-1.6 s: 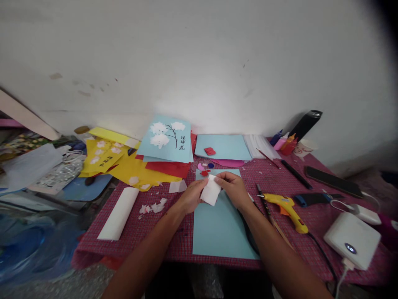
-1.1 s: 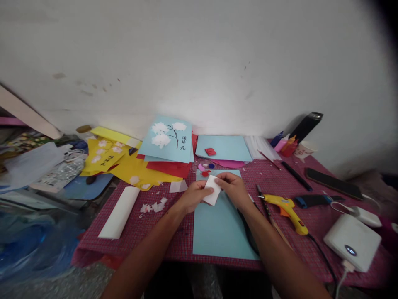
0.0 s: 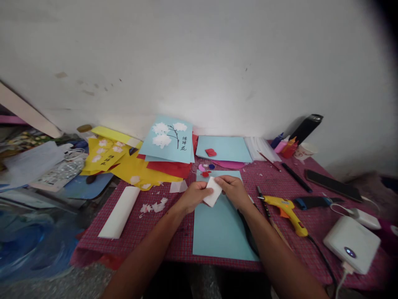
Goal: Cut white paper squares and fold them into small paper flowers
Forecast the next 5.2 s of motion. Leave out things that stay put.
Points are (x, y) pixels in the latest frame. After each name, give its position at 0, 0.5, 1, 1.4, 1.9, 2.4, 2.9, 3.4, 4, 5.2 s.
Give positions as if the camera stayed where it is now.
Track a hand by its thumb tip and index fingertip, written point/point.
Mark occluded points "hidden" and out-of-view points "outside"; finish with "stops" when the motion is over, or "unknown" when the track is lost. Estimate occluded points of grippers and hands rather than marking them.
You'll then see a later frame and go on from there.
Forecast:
black-handled scissors: (248, 234) (248, 234) (248, 234) (248, 229) (264, 235) (263, 265) (254, 264) (241, 265) (241, 257) (251, 255)
folded white paper: (212, 192) (213, 189) (208, 187) (205, 189) (203, 189) (206, 192) (208, 194) (210, 195) (212, 199) (219, 212)
left hand: (216, 191)/(215, 191) (215, 189)/(216, 187) (210, 183)/(211, 183) (206, 184)/(210, 185) (203, 181)/(209, 184) (206, 182)/(211, 188) (208, 185)/(213, 187) (210, 186)/(214, 187) (213, 191)/(217, 192) (219, 208)/(220, 212)
right hand: (217, 179)/(215, 184) (218, 180)/(219, 183) (237, 188)/(234, 186) (254, 237)/(253, 224) (262, 233)/(256, 222) (266, 272)/(252, 252) (258, 285)/(245, 256) (252, 268)/(229, 255) (251, 261)/(231, 248) (260, 263)/(241, 249)

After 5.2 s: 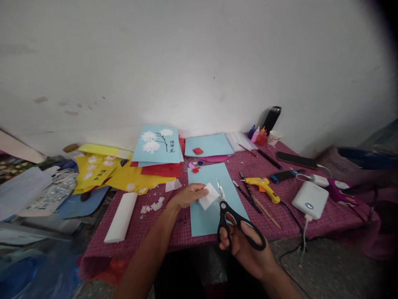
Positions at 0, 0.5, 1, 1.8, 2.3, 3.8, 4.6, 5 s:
black-handled scissors: (228, 212) (227, 214) (226, 215) (235, 205) hidden (249, 213) stops
folded white paper: (208, 196) (208, 196) (209, 199) (204, 187) (200, 183) (205, 194) (207, 188) (206, 191)
left hand: (207, 192)/(210, 197) (207, 192)/(209, 198) (209, 196)/(210, 201) (203, 181)/(205, 186) (199, 177)/(202, 179) (208, 190)/(209, 194) stops
right hand: (240, 222)/(227, 217) (235, 227)/(225, 221) (236, 227)/(225, 220) (237, 215)/(236, 203) unknown

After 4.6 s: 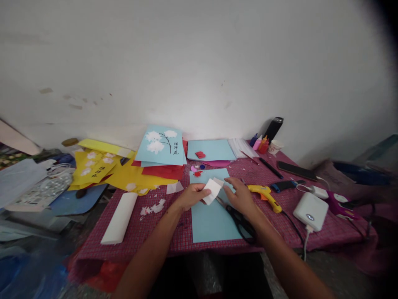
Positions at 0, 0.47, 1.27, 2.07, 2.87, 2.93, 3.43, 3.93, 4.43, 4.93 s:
black-handled scissors: (236, 218) (236, 218) (236, 218) (236, 218) (236, 218) (236, 218) (236, 218) (240, 213) (246, 219) (258, 219)
folded white paper: (211, 192) (210, 196) (207, 197) (208, 197) (212, 192) (212, 192) (210, 187) (203, 179) (200, 179) (199, 176)
left hand: (210, 191)/(212, 194) (211, 193)/(212, 196) (209, 190)/(210, 195) (211, 193)/(212, 194) (211, 192)/(212, 190) (211, 192)/(212, 193) (209, 188)/(208, 190) (201, 180)/(203, 182) (198, 180)/(201, 180) (197, 178)/(199, 180)
right hand: (225, 185)/(223, 181) (218, 190)/(219, 193) (213, 201)/(210, 199) (219, 201)/(212, 195) (217, 188)/(216, 193) (218, 187)/(216, 191) (222, 197)/(220, 195) (242, 225)/(241, 215) (249, 235)/(243, 219) (248, 235)/(223, 221)

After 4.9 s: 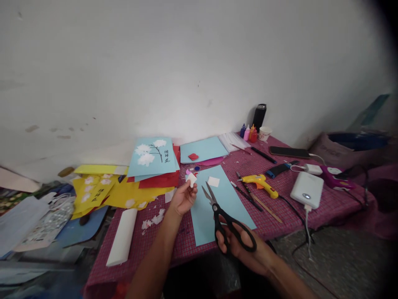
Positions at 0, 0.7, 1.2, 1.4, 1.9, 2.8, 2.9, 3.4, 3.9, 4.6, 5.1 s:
black-handled scissors: (222, 216) (214, 207) (208, 208) (206, 207) (207, 207) (211, 206) (211, 205) (208, 209) (210, 206) (229, 203) (221, 203)
folded white paper: (192, 179) (193, 180) (192, 181) (191, 181) (192, 181) (197, 185) (197, 184) (196, 185) (199, 187) (192, 181) (179, 178)
left hand: (189, 182)/(192, 183) (191, 183)/(194, 183) (191, 184)/(194, 184) (191, 184)/(194, 184) (189, 182)/(192, 183) (196, 187)/(199, 187) (197, 187)/(199, 187) (196, 187)/(199, 187) (199, 189)/(201, 189) (191, 183)/(193, 183) (180, 179)/(181, 180)
right hand: (239, 229)/(217, 219) (227, 214)/(213, 210) (219, 212)/(206, 211) (218, 212)/(205, 210) (219, 212)/(207, 210) (224, 221)/(213, 210) (222, 224)/(212, 210) (215, 230)/(210, 220) (218, 222)/(212, 211) (238, 214)/(231, 199) (234, 209)/(227, 199)

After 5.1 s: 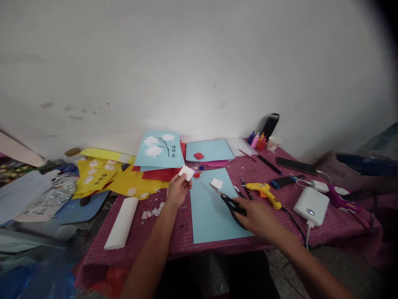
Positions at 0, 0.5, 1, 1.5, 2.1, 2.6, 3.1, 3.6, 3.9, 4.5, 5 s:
black-handled scissors: (229, 203) (246, 164) stops
folded white paper: (186, 174) (195, 179) (199, 181) stops
left hand: (186, 175)/(187, 176) (195, 179)/(196, 181) (198, 182)/(198, 184) (202, 184)/(198, 187) (197, 180)/(200, 180) (199, 180)/(199, 183) (200, 182)/(198, 185) (197, 179)/(198, 184) (198, 180)/(198, 183) (199, 181)/(196, 179) (200, 182)/(197, 176)
right hand: (237, 212)/(231, 201) (254, 167)/(248, 164) (227, 165)/(225, 164) (204, 180)/(207, 181) (206, 179)/(207, 185) (203, 181)/(202, 185) (201, 184)/(200, 186) (201, 185)/(199, 185) (203, 180)/(200, 185) (203, 182)/(201, 185) (205, 177)/(200, 184)

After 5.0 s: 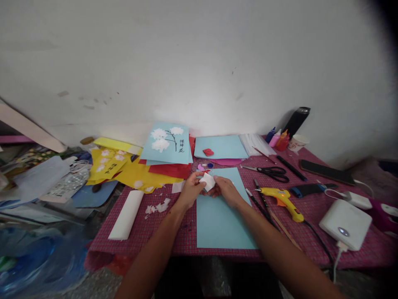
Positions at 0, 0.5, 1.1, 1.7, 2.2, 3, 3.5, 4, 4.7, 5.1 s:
right hand: (214, 177)/(208, 184) (214, 178)/(208, 184) (213, 178)/(209, 187) (212, 184)/(207, 183) (211, 184)/(210, 185) (210, 186)/(208, 186) (213, 183)/(212, 185) (211, 189)/(209, 184) stops

